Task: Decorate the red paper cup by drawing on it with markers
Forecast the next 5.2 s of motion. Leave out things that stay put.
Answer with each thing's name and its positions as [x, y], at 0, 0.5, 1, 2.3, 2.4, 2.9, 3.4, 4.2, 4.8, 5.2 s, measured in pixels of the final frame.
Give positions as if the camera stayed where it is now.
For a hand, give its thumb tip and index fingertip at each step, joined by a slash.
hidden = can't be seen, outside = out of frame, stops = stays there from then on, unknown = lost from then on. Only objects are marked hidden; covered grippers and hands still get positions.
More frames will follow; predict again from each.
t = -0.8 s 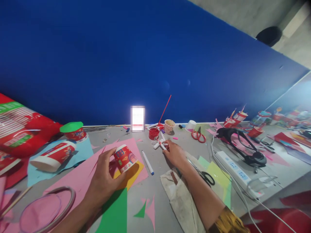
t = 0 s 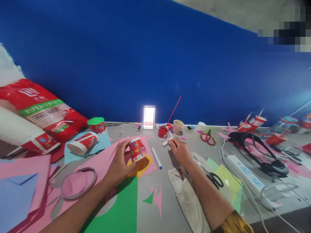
red paper cup: [138, 150] [144, 156] [147, 158] [149, 160] [149, 161] [145, 159] [142, 154] [140, 155] [139, 156] [138, 154]
red-and-white patterned pen: [170, 142] [172, 146] [175, 150] stops
left hand: [136, 159]/[132, 140] [145, 168]/[141, 145] [148, 176]/[145, 147] [145, 174]/[144, 146] [144, 174]/[144, 146] [144, 170]/[143, 147] [141, 165]/[138, 143] [144, 166]/[139, 145] [141, 165]/[139, 144] [135, 163]/[138, 143]
right hand: [170, 142]/[168, 145] [152, 170]/[154, 139] [150, 178]/[150, 144] [150, 177]/[150, 144] [150, 178]/[149, 146] [158, 168]/[154, 145] [165, 152]/[164, 153] [163, 155]/[162, 157] [162, 157]/[161, 158] [161, 158]/[160, 159]

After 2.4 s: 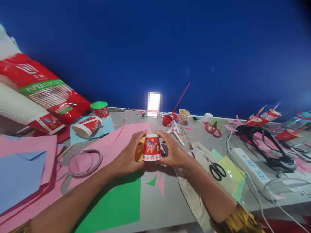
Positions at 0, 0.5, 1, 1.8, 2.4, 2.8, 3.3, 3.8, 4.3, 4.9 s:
red paper cup: [152, 148] [149, 146] [145, 141] [144, 142] [142, 142] [141, 140] [143, 135] [148, 133] [143, 135] [139, 133]
left hand: [147, 159]/[148, 133] [147, 156]/[147, 134] [144, 151]/[142, 130] [147, 152]/[143, 131] [144, 151]/[143, 131] [138, 149]/[142, 130] [143, 146]/[137, 127] [141, 143]/[135, 125] [144, 135]/[145, 119] [137, 144]/[148, 134]
right hand: [153, 163]/[153, 133] [161, 155]/[158, 133] [168, 140]/[167, 142] [166, 143]/[165, 145] stops

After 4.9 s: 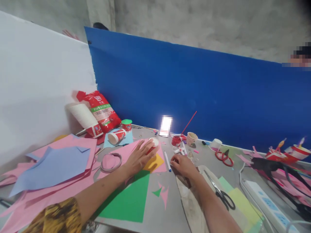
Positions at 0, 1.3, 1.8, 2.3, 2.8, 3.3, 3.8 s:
red paper cup: [153, 145] [154, 151] [152, 148] [148, 149] [143, 130] [169, 145] [170, 147]
white marker with blue end: [167, 161] [167, 161] [167, 161] [167, 161] [171, 151] [187, 141] [184, 140]
left hand: [150, 154]/[160, 147] [156, 149]/[155, 142] [149, 142]/[152, 139] [143, 141]/[152, 141] [143, 126]/[141, 123] [173, 143]/[171, 138] [164, 143]/[162, 134]
right hand: [173, 161]/[172, 163] [169, 163]/[168, 153] [169, 162]/[165, 158] [170, 162]/[166, 160] [170, 164]/[167, 162] [183, 149]/[185, 140] [180, 149]/[181, 142]

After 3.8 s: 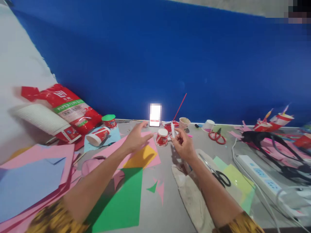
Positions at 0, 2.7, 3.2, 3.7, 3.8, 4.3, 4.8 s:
white marker with blue end: [173, 131] [157, 158] [157, 158] [157, 156] [160, 156] hidden hidden
lavender paper sheet: [32, 183] [32, 183] outside [99, 169] [120, 162] [146, 154] [148, 157]
right hand: [172, 139]/[172, 131] [162, 164]/[157, 159] [162, 163]/[157, 157] [165, 163]/[158, 154] [168, 161]/[161, 156] [160, 151]/[165, 131] [161, 154]/[162, 135]

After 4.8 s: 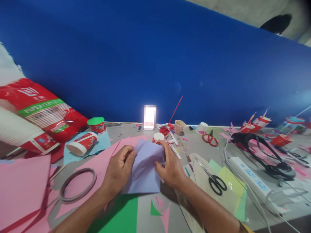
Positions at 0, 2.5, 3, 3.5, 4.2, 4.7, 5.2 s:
lavender paper sheet: [145, 167] hidden hidden hidden outside stops
green paper with round cutout: [118, 215] [103, 230] [126, 192] [132, 203] [133, 231] [131, 225] [139, 180]
right hand: [159, 162]/[158, 140] [110, 207]/[110, 202] [129, 172]/[126, 174] [150, 191]/[146, 192] [144, 223]/[140, 201] [145, 202]/[150, 193] [159, 177]/[160, 170]

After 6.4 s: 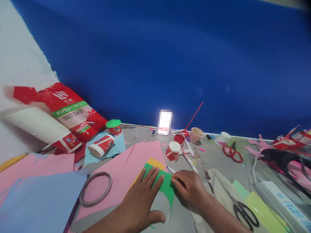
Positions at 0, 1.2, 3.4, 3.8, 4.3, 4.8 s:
green paper with round cutout: [163, 184] [152, 193] [151, 191] [158, 186] stops
smaller gray tape ring: hidden hidden [105, 182] [157, 183] [153, 179] [152, 181]
left hand: [164, 223]/[164, 178] outside [94, 192]/[98, 195] [146, 196]/[151, 206] [145, 188]/[151, 194] [144, 215]/[151, 201]
right hand: [172, 178]/[172, 184] [175, 180]/[176, 185] [174, 181]/[175, 186] [176, 178]/[176, 184] [170, 189]/[171, 192] [170, 195]/[167, 196]

